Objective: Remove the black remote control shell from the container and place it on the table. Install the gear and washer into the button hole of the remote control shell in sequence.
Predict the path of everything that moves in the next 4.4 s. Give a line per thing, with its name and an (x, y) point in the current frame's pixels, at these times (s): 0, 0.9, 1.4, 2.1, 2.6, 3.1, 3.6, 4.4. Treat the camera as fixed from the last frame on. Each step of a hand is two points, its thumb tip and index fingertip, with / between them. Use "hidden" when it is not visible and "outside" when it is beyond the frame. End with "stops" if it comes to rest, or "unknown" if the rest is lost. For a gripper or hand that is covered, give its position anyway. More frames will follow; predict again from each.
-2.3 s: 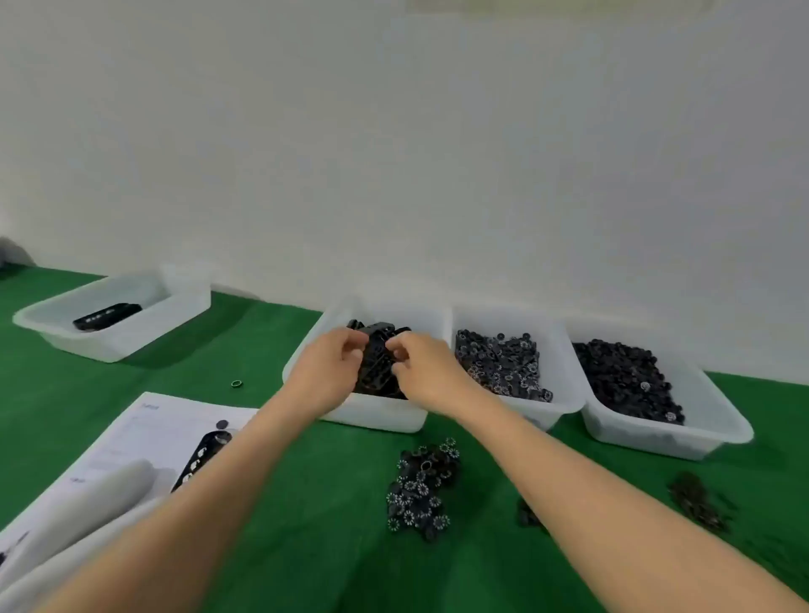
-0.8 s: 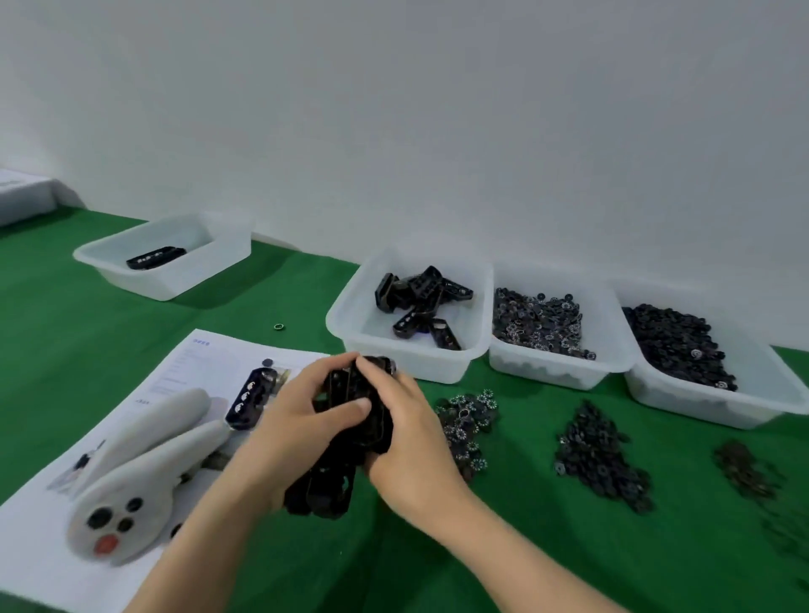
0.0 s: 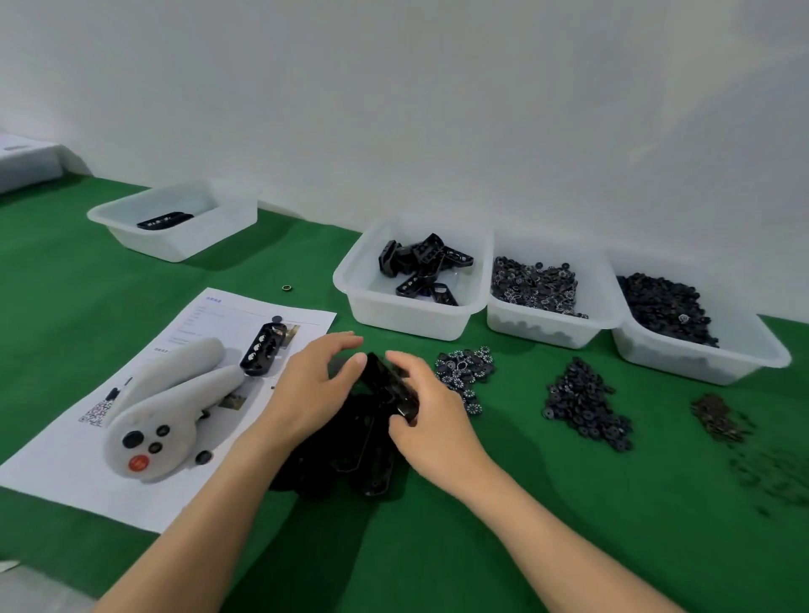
black remote control shell: (391, 386) (528, 491) (501, 505) (498, 488) (492, 484) stops
small black gear: hidden hidden (482, 406) (487, 432) (476, 476) (474, 474) hidden hidden
left hand: (362, 352)/(366, 330) (479, 457)/(480, 412) (497, 520)/(497, 457) (493, 505)/(475, 455) (488, 506)/(474, 462) (490, 500)/(473, 456) (488, 499)/(472, 453) (490, 498)/(472, 449)
right hand: (395, 415)/(379, 352) (532, 513)/(515, 465) (479, 407)/(471, 399) (481, 436)/(482, 432) (479, 479)/(470, 469) (473, 475)/(463, 467) (477, 476)/(469, 469) (479, 481)/(469, 474)

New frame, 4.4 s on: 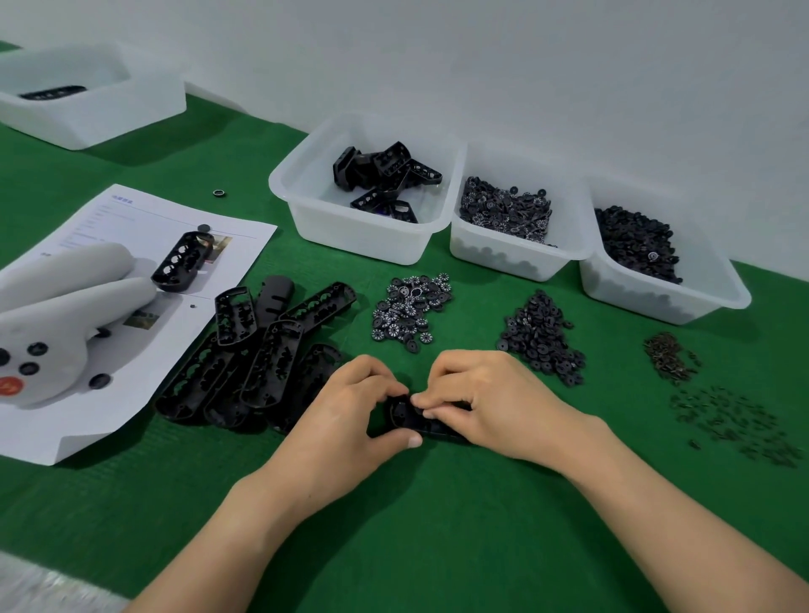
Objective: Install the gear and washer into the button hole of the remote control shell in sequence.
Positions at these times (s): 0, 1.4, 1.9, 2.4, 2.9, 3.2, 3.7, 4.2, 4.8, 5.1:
black remote control shell: (431, 418) (434, 418) (434, 417) (437, 418) (437, 420) (437, 418) (436, 418) (437, 419) (545, 437) (563, 451)
small black gear: hidden hidden hidden (425, 337) (431, 344) (438, 360) (461, 417) hidden hidden hidden
left hand: (429, 430)/(416, 380) (428, 431)/(418, 379) (428, 430)/(418, 380) (429, 430)/(419, 380) (427, 432)/(418, 379) (429, 432)/(419, 379) (427, 431)/(418, 380) (425, 434)/(418, 382) (543, 448)/(527, 391) (552, 479)/(535, 431)
right hand: (421, 413)/(411, 405) (445, 422)/(429, 412) (435, 410)/(416, 401) (461, 366)/(447, 355) (429, 349)/(433, 349) (436, 362)/(433, 356) (462, 423)/(450, 411) (469, 406)/(451, 395) (584, 388)/(581, 376) (557, 381)/(558, 376)

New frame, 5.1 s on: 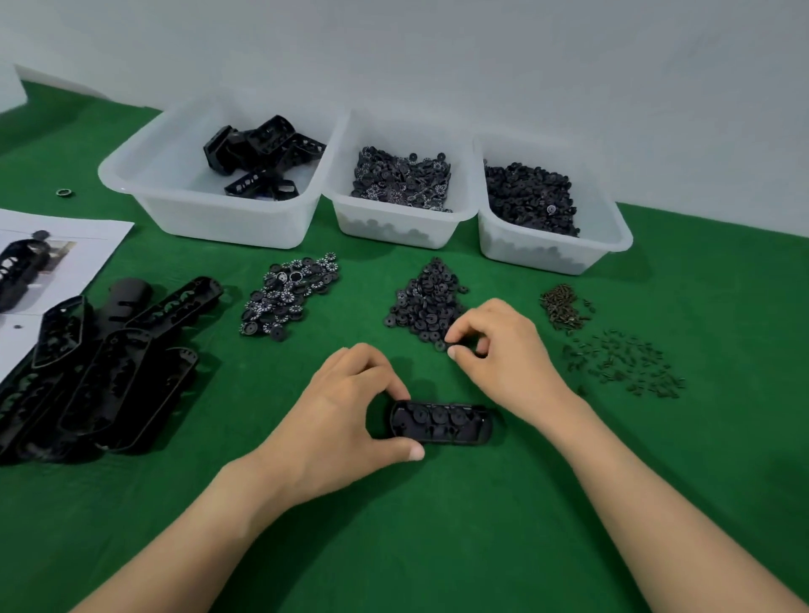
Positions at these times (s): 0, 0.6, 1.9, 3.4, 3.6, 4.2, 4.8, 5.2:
black remote control shell: (440, 422) (434, 433) (419, 425) stops
small black washer: hidden hidden hidden (407, 383) (411, 387) (418, 420) hidden hidden
left hand: (429, 453)/(413, 405) (421, 467)/(407, 414) (400, 452)/(387, 406) stops
right hand: (449, 349)/(446, 344) (463, 371)/(432, 361) (441, 384)/(436, 378) (402, 387)/(396, 384) (412, 394)/(397, 382) (417, 425)/(407, 413) (422, 384)/(422, 381) (442, 394)/(435, 386)

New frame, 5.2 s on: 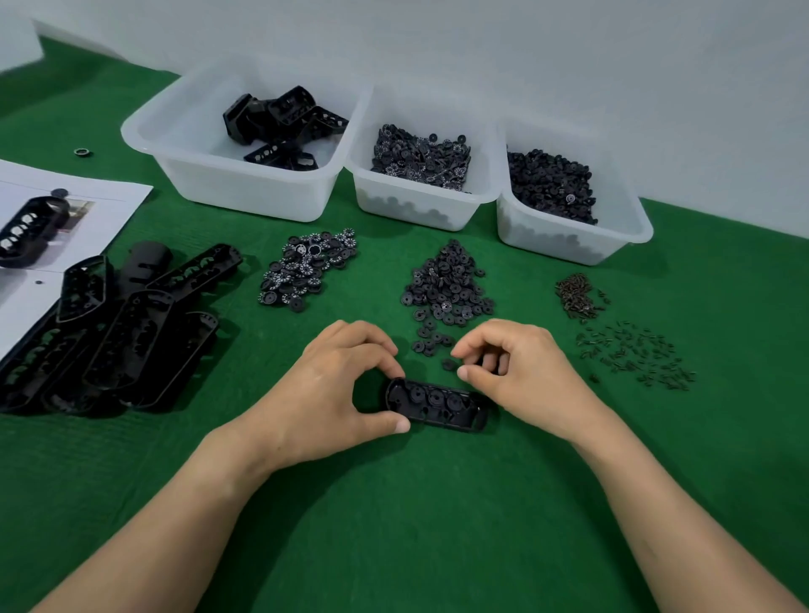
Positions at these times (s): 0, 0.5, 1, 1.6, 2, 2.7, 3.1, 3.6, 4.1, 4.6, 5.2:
black remote control shell: (436, 404) (436, 403) (437, 405) (554, 432) (615, 451) stops
small black washer: (451, 364) (455, 389) (457, 402) hidden hidden hidden hidden hidden hidden hidden hidden
small dark screw: hidden hidden hidden hidden (592, 378) (613, 395) (598, 429) (594, 432) hidden hidden hidden
small dark screw: hidden hidden hidden hidden hidden hidden hidden hidden (608, 374) (620, 374) (607, 436)
left hand: (414, 425)/(406, 383) (414, 425)/(405, 384) (412, 426)/(407, 383) (537, 443)/(529, 396) (601, 468)/(582, 425) (607, 471)/(581, 423) (600, 469)/(579, 421) (603, 467)/(578, 422) stops
right hand: (457, 373)/(451, 364) (455, 393)/(452, 387) (463, 399)/(449, 389) (630, 379)/(620, 372) (592, 379)/(590, 380) (609, 395)/(607, 393) (597, 432)/(600, 432) (594, 433)/(597, 435) (607, 373)/(597, 370) (613, 375)/(622, 380) (605, 436)/(609, 434)

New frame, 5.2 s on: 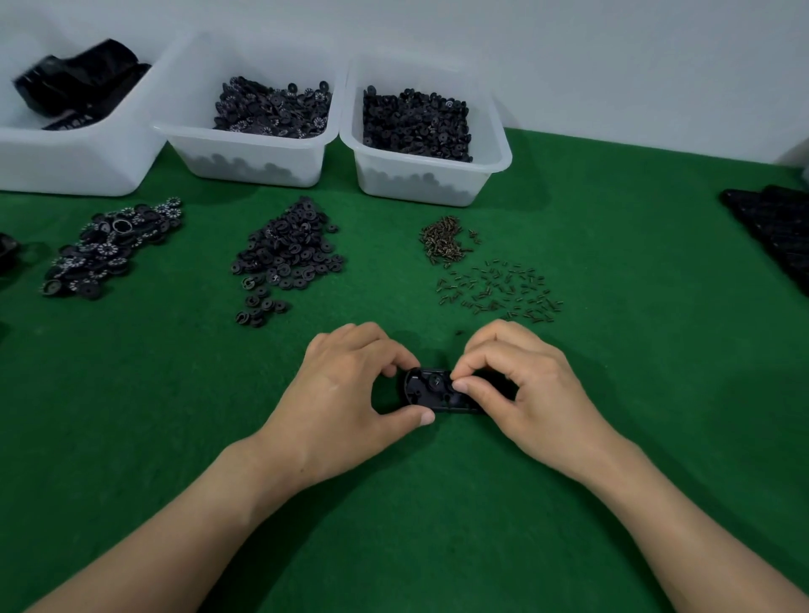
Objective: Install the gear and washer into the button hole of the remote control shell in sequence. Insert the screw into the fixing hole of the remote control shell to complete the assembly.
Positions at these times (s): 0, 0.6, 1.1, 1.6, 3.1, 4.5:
black remote control shell: (455, 391) (457, 391) (455, 390) (457, 390) (556, 183) (522, 135)
small dark screw: hidden (462, 330) (472, 376) (474, 382) hidden hidden
left hand: (438, 413)/(422, 372) (438, 414)/(423, 372) (438, 413)/(423, 373) (438, 413)/(424, 372) (553, 209)/(539, 167) (322, 291)/(333, 312)
right hand: (452, 382)/(454, 380) (465, 331)/(451, 321) (471, 380)/(468, 376) (479, 384)/(476, 383) (572, 196)/(570, 195) (357, 311)/(353, 311)

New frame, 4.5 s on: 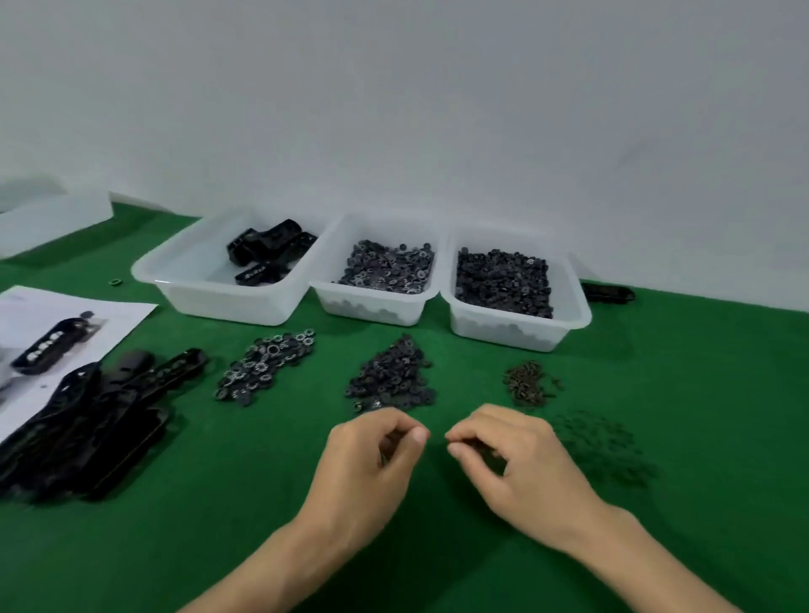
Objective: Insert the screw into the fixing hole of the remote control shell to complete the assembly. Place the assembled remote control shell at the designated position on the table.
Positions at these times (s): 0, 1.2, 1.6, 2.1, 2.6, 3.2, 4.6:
black remote control shell: (167, 375) (188, 491) (192, 490) (183, 488) (186, 493) (185, 495) (193, 498)
small black gear: hidden hidden (241, 399) (266, 446) (237, 487) (238, 489) hidden
left hand: (424, 427)/(432, 448) (250, 519)/(266, 451) (234, 526)/(246, 462) (229, 513)/(235, 472) (229, 516)/(240, 470) (229, 518)/(241, 473) (231, 523)/(239, 476)
right hand: (451, 448)/(446, 447) (241, 519)/(261, 493) (236, 402)/(242, 399) (266, 461)/(258, 445) (235, 493)/(221, 483) (245, 485)/(226, 486) (265, 419)/(264, 415)

